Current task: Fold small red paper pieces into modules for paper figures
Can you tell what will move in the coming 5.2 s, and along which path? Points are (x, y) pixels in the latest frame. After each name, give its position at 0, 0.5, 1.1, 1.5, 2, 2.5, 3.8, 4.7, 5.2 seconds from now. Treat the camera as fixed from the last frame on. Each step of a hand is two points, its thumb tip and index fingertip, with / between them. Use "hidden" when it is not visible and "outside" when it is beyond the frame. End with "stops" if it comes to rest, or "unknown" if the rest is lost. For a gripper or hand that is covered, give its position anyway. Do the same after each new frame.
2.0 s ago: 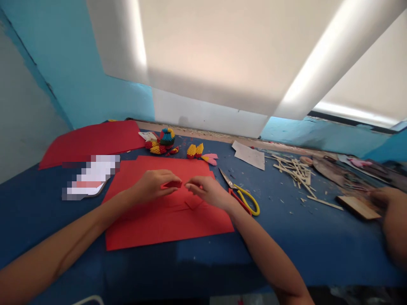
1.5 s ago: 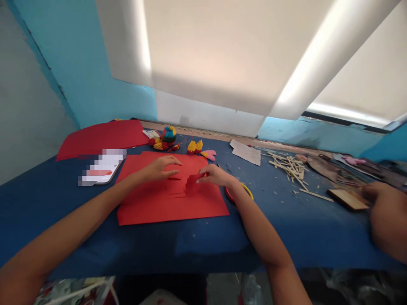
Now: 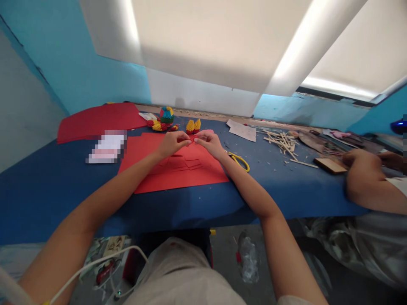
right hand: (194, 140)/(196, 138) (194, 137)/(197, 138) (191, 139)/(194, 141) (194, 134)/(196, 135) (194, 141)/(191, 140) (191, 145)/(189, 145) (192, 142)/(192, 144) (193, 138)/(191, 140) (197, 137)/(192, 137)

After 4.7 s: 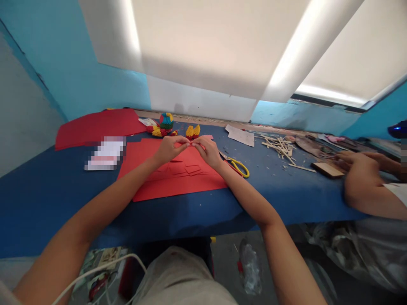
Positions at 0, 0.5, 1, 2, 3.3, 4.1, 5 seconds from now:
left hand: (191, 144)/(191, 145) (191, 145)/(192, 147) (190, 144)/(188, 146) (187, 146)/(189, 150) (191, 152)/(193, 156) (188, 142)/(188, 147) (192, 145)/(191, 148)
right hand: (193, 144)/(191, 145) (197, 143)/(192, 143) (191, 148)/(191, 143) (194, 148)/(189, 148) (196, 143)/(198, 134) (192, 148)/(190, 148) (193, 141)/(197, 139)

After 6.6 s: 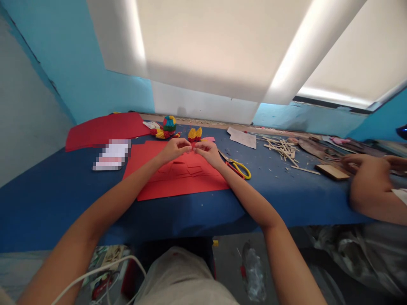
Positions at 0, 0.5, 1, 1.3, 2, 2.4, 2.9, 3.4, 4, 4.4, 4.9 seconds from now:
left hand: (191, 148)/(191, 150) (190, 150)/(191, 154) (187, 151)/(190, 154) (188, 153)/(190, 156) (189, 153)/(187, 158) (189, 149)/(190, 153) (190, 147)/(191, 151) (185, 139)/(187, 143) (191, 147)/(191, 149) (189, 149)/(190, 149) (190, 143)/(190, 148)
right hand: (193, 149)/(193, 149) (193, 149)/(191, 149) (193, 148)/(192, 154) (192, 151)/(191, 154) (191, 152)/(193, 154) (193, 149)/(192, 150) (193, 150)/(190, 148) (191, 147)/(193, 138) (194, 145)/(195, 147) (192, 148)/(193, 149) (195, 144)/(193, 146)

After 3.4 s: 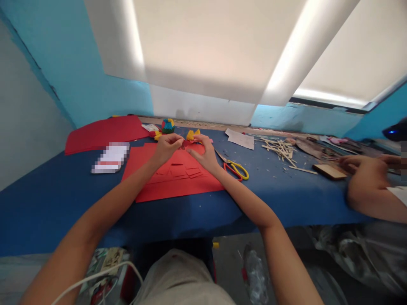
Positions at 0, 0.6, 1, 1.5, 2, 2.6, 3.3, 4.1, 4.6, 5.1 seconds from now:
small red paper piece: (186, 144) (190, 147) (189, 148) (190, 147) (188, 151) (188, 154) (189, 148) (188, 146) (185, 145) (190, 148)
left hand: (182, 141)/(184, 145) (188, 149)/(189, 150) (187, 150)/(188, 151) (187, 145)/(188, 150) (188, 151)/(188, 156) (188, 155)/(187, 158) (187, 150)/(188, 153) (186, 147)/(188, 151) (184, 143)/(186, 150) (187, 146)/(185, 152)
right hand: (188, 149)/(190, 140) (191, 147)/(193, 149) (190, 149)/(191, 151) (192, 146)/(190, 147) (189, 151)/(187, 152) (188, 153)/(187, 155) (190, 150)/(189, 151) (192, 149)/(187, 148) (188, 153)/(183, 146) (191, 150)/(190, 151)

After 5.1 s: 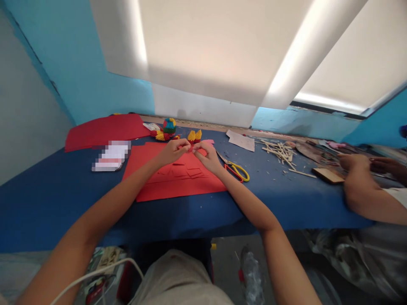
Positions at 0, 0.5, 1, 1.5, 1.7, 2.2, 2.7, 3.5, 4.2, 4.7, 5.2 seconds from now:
folded red paper piece: (179, 164) (179, 164) (179, 164) (179, 164) (179, 164) (179, 164) (182, 161) (191, 152) stops
left hand: (190, 146)/(188, 152) (191, 148)/(186, 156) (191, 150)/(192, 150) (191, 151)/(192, 152) (191, 152)/(192, 152) (190, 153)/(188, 154) (183, 161)/(182, 162) (186, 150)/(190, 152) (188, 153)/(190, 154) (189, 152)/(191, 153) (190, 149)/(192, 151)

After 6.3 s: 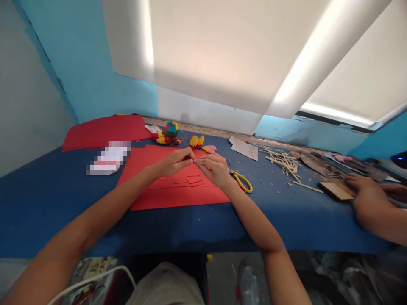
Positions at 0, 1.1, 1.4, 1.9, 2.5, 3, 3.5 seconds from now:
small red paper piece: (195, 162) (198, 156) (197, 155) (197, 157) (196, 156) (198, 155) (198, 153)
left hand: (193, 160)/(191, 164) (193, 159)/(194, 155) (193, 159)/(194, 155) (193, 161)/(194, 158) (193, 158)/(194, 154) stops
right hand: (196, 163)/(193, 164) (197, 155)/(198, 158) (197, 153)/(197, 157) (195, 157)/(197, 163) (195, 157)/(194, 161) (199, 155)/(198, 159) (198, 155)/(198, 160)

